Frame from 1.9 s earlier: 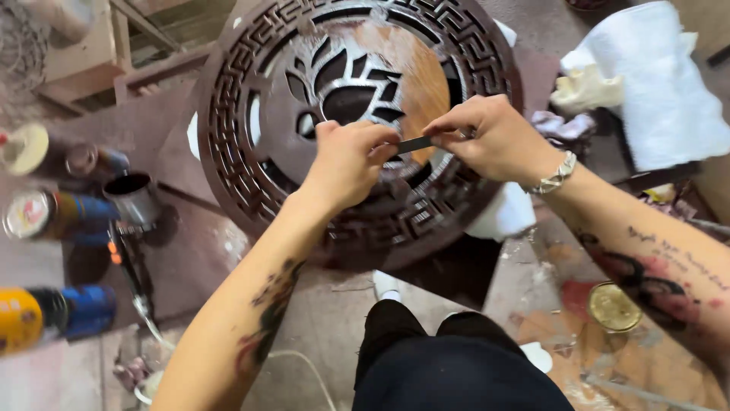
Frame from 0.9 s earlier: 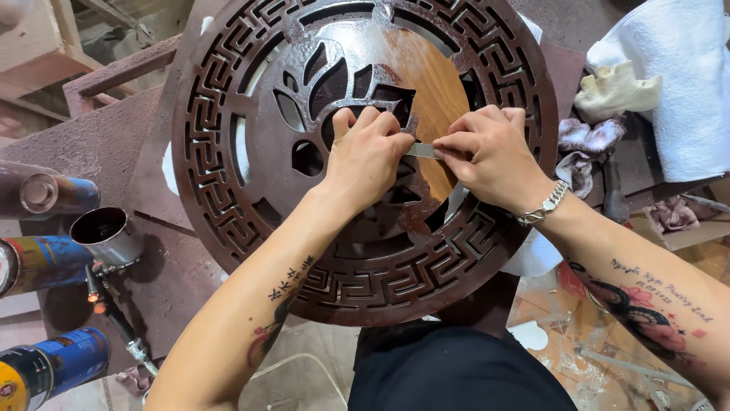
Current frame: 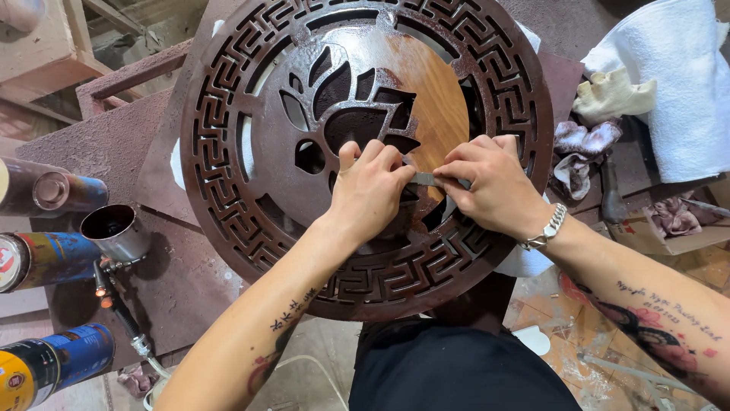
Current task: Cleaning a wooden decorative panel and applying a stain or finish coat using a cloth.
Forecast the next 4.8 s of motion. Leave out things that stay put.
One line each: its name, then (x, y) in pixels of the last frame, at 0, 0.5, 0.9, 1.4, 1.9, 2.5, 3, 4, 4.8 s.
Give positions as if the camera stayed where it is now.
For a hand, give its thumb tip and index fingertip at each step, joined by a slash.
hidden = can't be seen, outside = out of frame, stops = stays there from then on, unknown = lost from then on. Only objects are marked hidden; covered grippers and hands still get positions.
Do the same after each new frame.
thin metal scraper blade: (424, 179) (421, 180) (422, 187) (423, 206) (437, 223) (620, 239) outside outside outside
left hand: (401, 169)/(406, 176) (397, 174)/(400, 182) (399, 176)/(403, 184) (398, 197)/(403, 203) (407, 224)/(401, 206) (513, 314)/(512, 282) (569, 347)/(582, 319) (651, 202)/(640, 203) (628, 197)/(620, 195)
right hand: (439, 183)/(440, 177) (437, 183)/(435, 176) (437, 191)/(437, 185) (439, 204)/(436, 201) (473, 192)/(463, 194) (593, 249)/(576, 242) (700, 345)/(681, 330) outside outside/(724, 117)

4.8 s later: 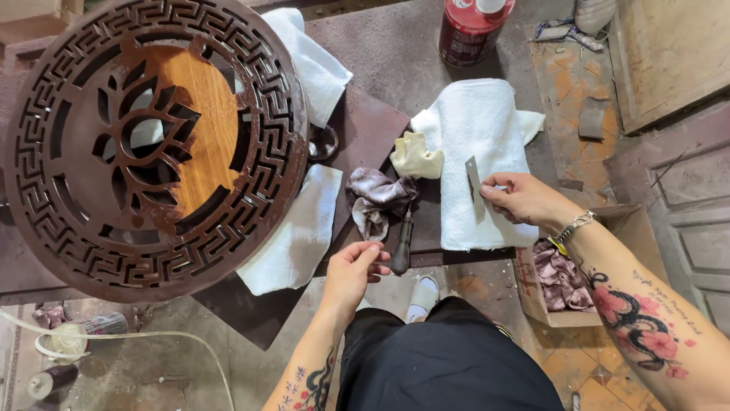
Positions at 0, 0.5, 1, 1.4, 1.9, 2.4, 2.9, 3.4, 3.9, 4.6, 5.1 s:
thin metal scraper blade: (474, 187) (460, 190) (439, 194) (439, 194) (439, 194) (439, 194) (439, 187) (374, 204) (337, 206) (357, 211) (356, 222)
cream work glove with red cuff: (416, 156) (410, 153) (377, 192) (345, 206) (414, 124) (416, 117) stops
left hand: (375, 250)/(381, 247) (353, 250)/(366, 248) (361, 220)/(362, 208) (343, 240)/(339, 240) (321, 253)/(325, 241) (323, 293)/(331, 284) (367, 238)/(367, 237) (364, 224)/(371, 213) (375, 221)/(360, 215) (368, 245)/(364, 238) (385, 243)/(377, 227)
right hand: (485, 190)/(482, 199) (431, 158)/(425, 146) (407, 190)/(393, 182) (354, 252)/(358, 202) (413, 146)/(441, 137) (496, 189)/(501, 190) (480, 202)/(482, 203) (423, 211)/(427, 206) (388, 223)/(391, 214) (401, 232)/(407, 220) (395, 247)/(397, 248)

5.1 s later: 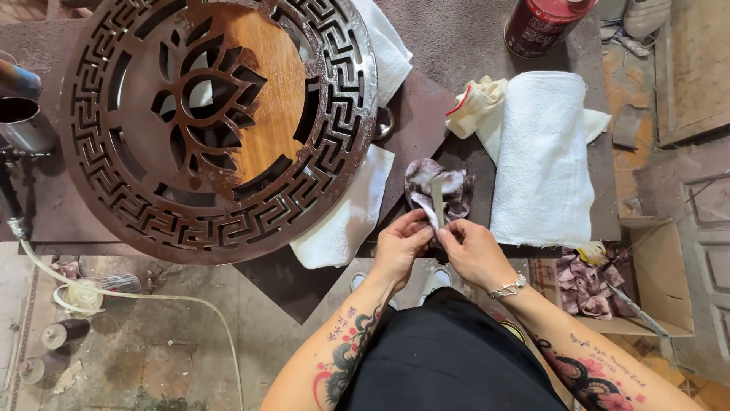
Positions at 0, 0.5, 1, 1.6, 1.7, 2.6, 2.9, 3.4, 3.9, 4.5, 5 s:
thin metal scraper blade: (438, 205) (433, 201) (449, 213) (445, 214) (442, 216) (474, 220) (475, 216) (332, 297) (78, 183) (170, 144) (202, 131)
crumpled purple-stained rag: (436, 192) (437, 194) (435, 198) (439, 194) (439, 196) (441, 199) (437, 193) (416, 186) stops
left hand: (432, 231)/(424, 214) (441, 221)/(438, 220) (427, 217)/(427, 226) (433, 218)/(427, 211) (438, 222)/(429, 213) (427, 200)/(420, 188) (426, 203)/(426, 184) (326, 293)/(331, 289) (78, 199)/(87, 185) (183, 139)/(200, 141) (230, 125)/(231, 130)
right hand: (443, 236)/(442, 237) (443, 237)/(444, 245) (456, 238)/(455, 241) (452, 238)/(451, 242) (447, 243)/(448, 246) (479, 244)/(478, 250) (488, 231)/(482, 243) (377, 280)/(376, 275) (253, 218)/(254, 188) (227, 175)/(228, 155) (251, 148)/(254, 142)

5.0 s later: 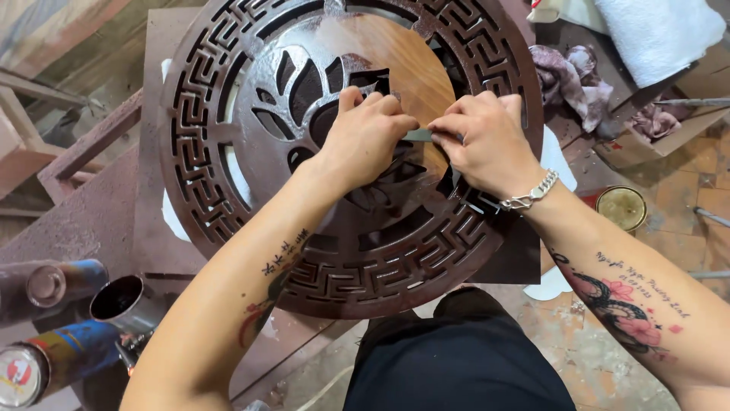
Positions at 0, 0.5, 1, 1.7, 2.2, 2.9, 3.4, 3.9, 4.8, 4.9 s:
thin metal scraper blade: (419, 135) (418, 144) (419, 148) (420, 165) (427, 169) (432, 127) (386, 120) (436, 131) (439, 99) (436, 96)
round carved wooden lotus panel: (349, 135) (349, 135) (349, 135) (349, 135) (349, 135) (349, 135) (354, 131) (355, 129) (347, 110) (346, 113)
left hand: (404, 128)/(404, 133) (398, 136)/(405, 139) (399, 141)/(407, 142) (401, 158)/(407, 161) (411, 164)/(413, 166) (392, 132)/(402, 131) (370, 144)/(382, 115) (408, 129)/(420, 132) (429, 99)/(434, 97) (427, 96)/(430, 94)
right hand: (431, 138)/(432, 129) (431, 145)/(431, 142) (431, 146)/(429, 143) (433, 164)/(431, 161) (441, 171)/(437, 169) (464, 118)/(456, 103) (552, 199)/(546, 185) (532, 199)/(543, 181) (539, 105)/(561, 88) (537, 106)/(551, 94)

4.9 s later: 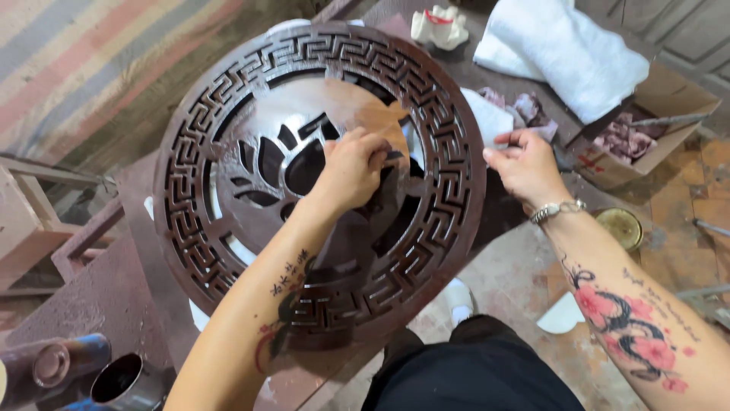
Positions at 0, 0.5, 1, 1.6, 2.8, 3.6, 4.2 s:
thin metal scraper blade: (392, 156) (395, 157) (402, 153) (405, 169) (401, 190) (391, 209) (366, 226)
left hand: (384, 157)/(387, 155) (389, 156)/(393, 151) (393, 152)/(398, 152) (399, 167)/(402, 167) (394, 187)/(393, 192) (381, 206)/(381, 211) (353, 211)/(361, 198)
right hand: (486, 152)/(498, 141) (488, 192)/(492, 183) (483, 198)/(488, 190) (482, 200)/(486, 192) (482, 202)/(485, 194) (487, 197)/(490, 189) (500, 183)/(489, 185)

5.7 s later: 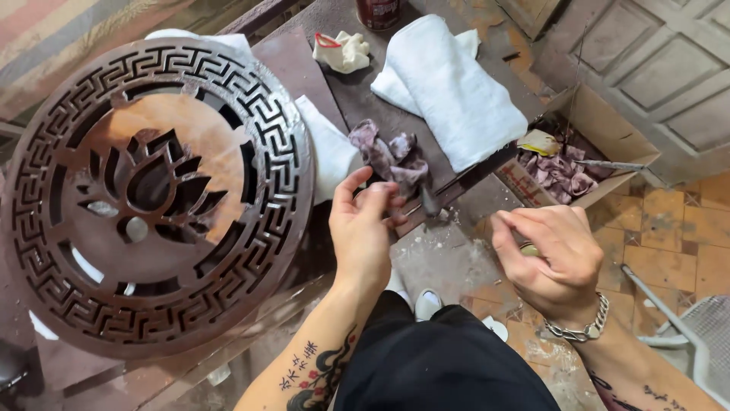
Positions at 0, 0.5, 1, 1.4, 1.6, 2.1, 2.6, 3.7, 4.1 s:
thin metal scraper blade: hidden (494, 117) (454, 118) (453, 114) (456, 125) hidden hidden (426, 155) (440, 149)
crumpled purple-stained rag: (389, 158) (394, 150) (408, 130) (404, 141) (405, 147) (394, 153) (392, 158) (393, 154) (399, 155)
left hand: (380, 188)/(370, 171) (415, 173)/(393, 173) (416, 154)/(419, 149) (395, 165)/(400, 164) (399, 170)/(404, 169) (420, 179)/(413, 165) (416, 169)/(416, 169) (414, 162)/(423, 164) (398, 169)/(408, 168)
right hand: (497, 229)/(502, 216) (518, 135)/(516, 136) (477, 113)/(478, 125) (472, 106)/(475, 110) (476, 102)/(481, 111) (432, 159)/(442, 161) (420, 156)/(431, 165) (433, 141)/(441, 148) (453, 120)/(461, 131)

